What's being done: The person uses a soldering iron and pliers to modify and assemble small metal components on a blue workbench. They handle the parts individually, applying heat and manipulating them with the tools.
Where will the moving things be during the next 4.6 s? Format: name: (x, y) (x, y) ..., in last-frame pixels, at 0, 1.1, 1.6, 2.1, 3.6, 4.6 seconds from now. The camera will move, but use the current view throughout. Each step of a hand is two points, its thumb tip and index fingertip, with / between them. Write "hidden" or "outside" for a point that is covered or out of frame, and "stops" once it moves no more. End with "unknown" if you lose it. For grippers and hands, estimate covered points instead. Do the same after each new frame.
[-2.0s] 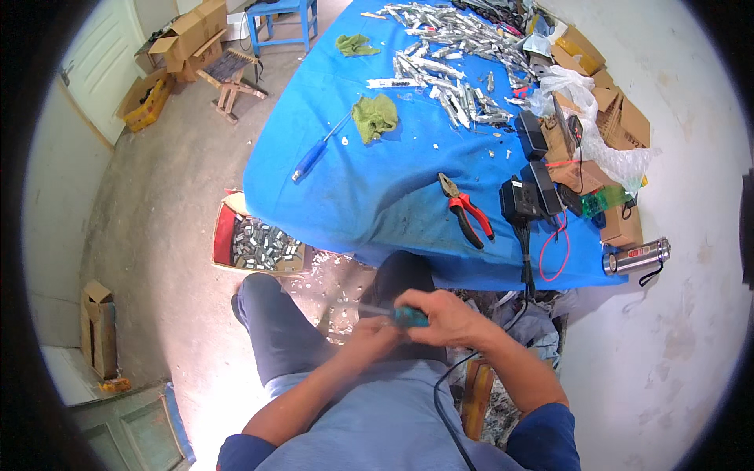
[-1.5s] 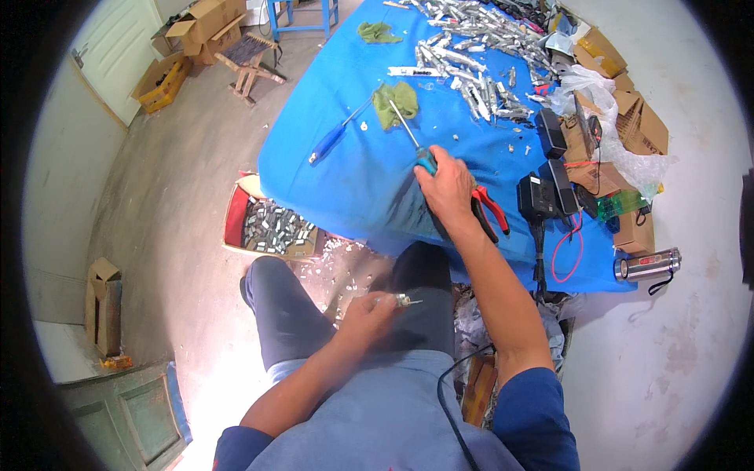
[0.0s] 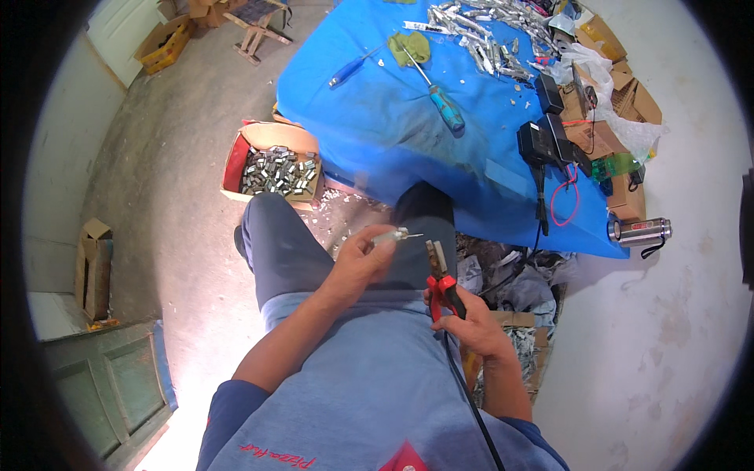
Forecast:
red and black pliers: (442, 283) (430, 285) (436, 286) (441, 289) (433, 307) (442, 315)
small silver cylindrical component: (394, 237) (402, 254) (405, 260) (407, 264) (395, 268) (398, 273)
left hand: (392, 241)/(397, 234) (412, 266)/(411, 263) (413, 272)/(407, 264) (414, 276)/(403, 272) (410, 278)/(411, 276) (409, 289)/(409, 285)
right hand: (441, 322)/(431, 286) (430, 319)/(443, 278) (440, 320)/(450, 282) (445, 321)/(449, 290) (445, 343)/(431, 329) (465, 347)/(435, 325)

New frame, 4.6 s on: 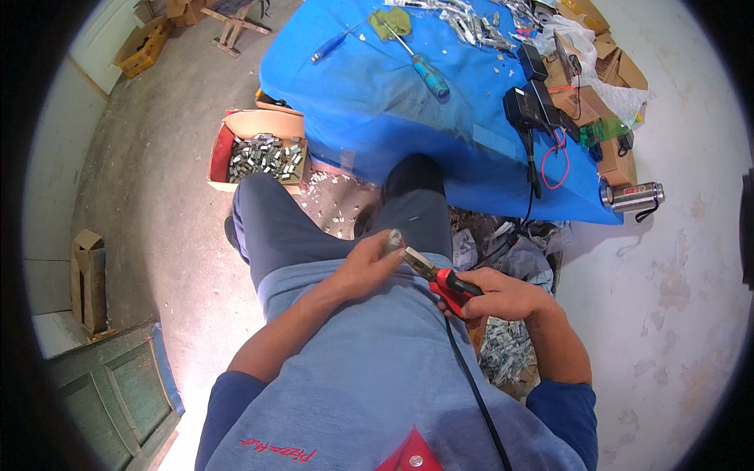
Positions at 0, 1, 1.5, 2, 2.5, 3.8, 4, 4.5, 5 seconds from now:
red and black pliers: (441, 280) (440, 269) (437, 273) (451, 254) (439, 263) (442, 275) stops
right hand: (468, 312)/(435, 292) (461, 305)/(436, 291) (457, 309)/(435, 294) (459, 290)/(459, 258) (454, 296)/(455, 253) (467, 303)/(444, 297) (467, 304)/(442, 295) (469, 304)/(441, 293) (470, 304)/(453, 302)

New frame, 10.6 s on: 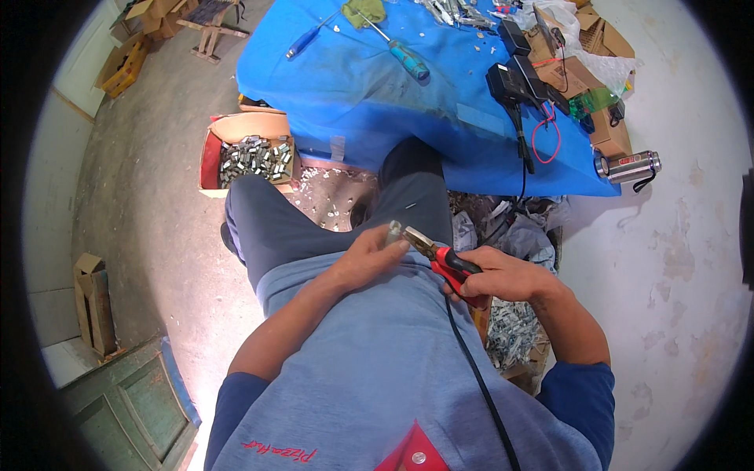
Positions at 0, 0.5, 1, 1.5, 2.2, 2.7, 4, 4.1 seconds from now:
left hand: (409, 243)/(411, 245) (409, 246)/(411, 249) (411, 249)/(411, 247) (410, 248)/(410, 244) (408, 250)/(405, 246) (412, 244)/(408, 247) (405, 248)/(396, 238) (405, 250)/(396, 238)

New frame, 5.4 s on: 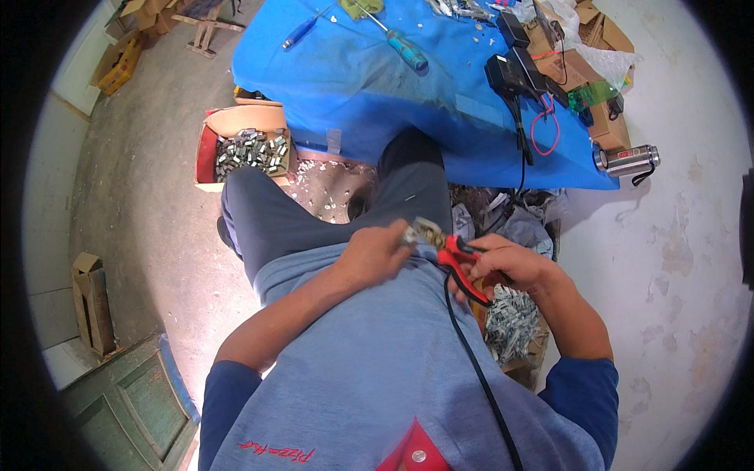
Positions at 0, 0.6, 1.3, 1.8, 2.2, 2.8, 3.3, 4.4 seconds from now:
red and black pliers: (449, 251) (450, 264) (449, 260) (440, 259) (440, 257) (443, 215) (432, 238) (414, 185)
small silver cylindrical component: (408, 237) (406, 233) (406, 233) (403, 229) (401, 228) (392, 229) (384, 222) (391, 225)
left hand: (412, 248)/(402, 238) (413, 247)/(403, 241) (411, 247)/(401, 239) (408, 242)/(397, 235) (406, 240)/(395, 234) (409, 240)/(400, 246) (396, 230)/(385, 234) (399, 234)/(388, 232)
right hand: (478, 274)/(449, 267) (477, 295)/(452, 286) (480, 288)/(448, 278) (464, 292)/(441, 281) (461, 284)/(447, 281) (453, 243)/(444, 225) (464, 274)/(424, 250) (406, 225)/(409, 196)

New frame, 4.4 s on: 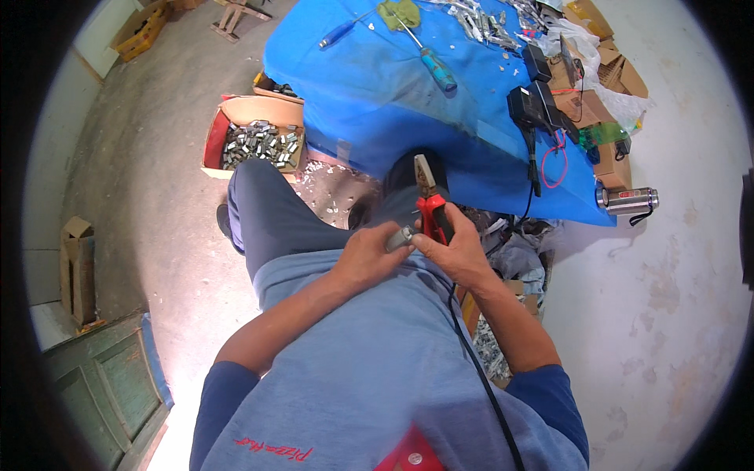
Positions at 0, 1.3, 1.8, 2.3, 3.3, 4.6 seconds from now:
red and black pliers: (430, 203) (431, 213) (440, 264) (432, 260) (435, 264) (439, 266)
left hand: (408, 247)/(396, 244) (417, 259)/(407, 262) (408, 240)/(403, 245) (408, 244)/(406, 244) (412, 243)/(411, 244) (412, 251)/(405, 252)
right hand: (418, 240)/(423, 212) (435, 243)/(421, 227) (464, 291)/(435, 278) (457, 286)/(430, 276) (455, 291)/(431, 279) (442, 288)/(438, 286)

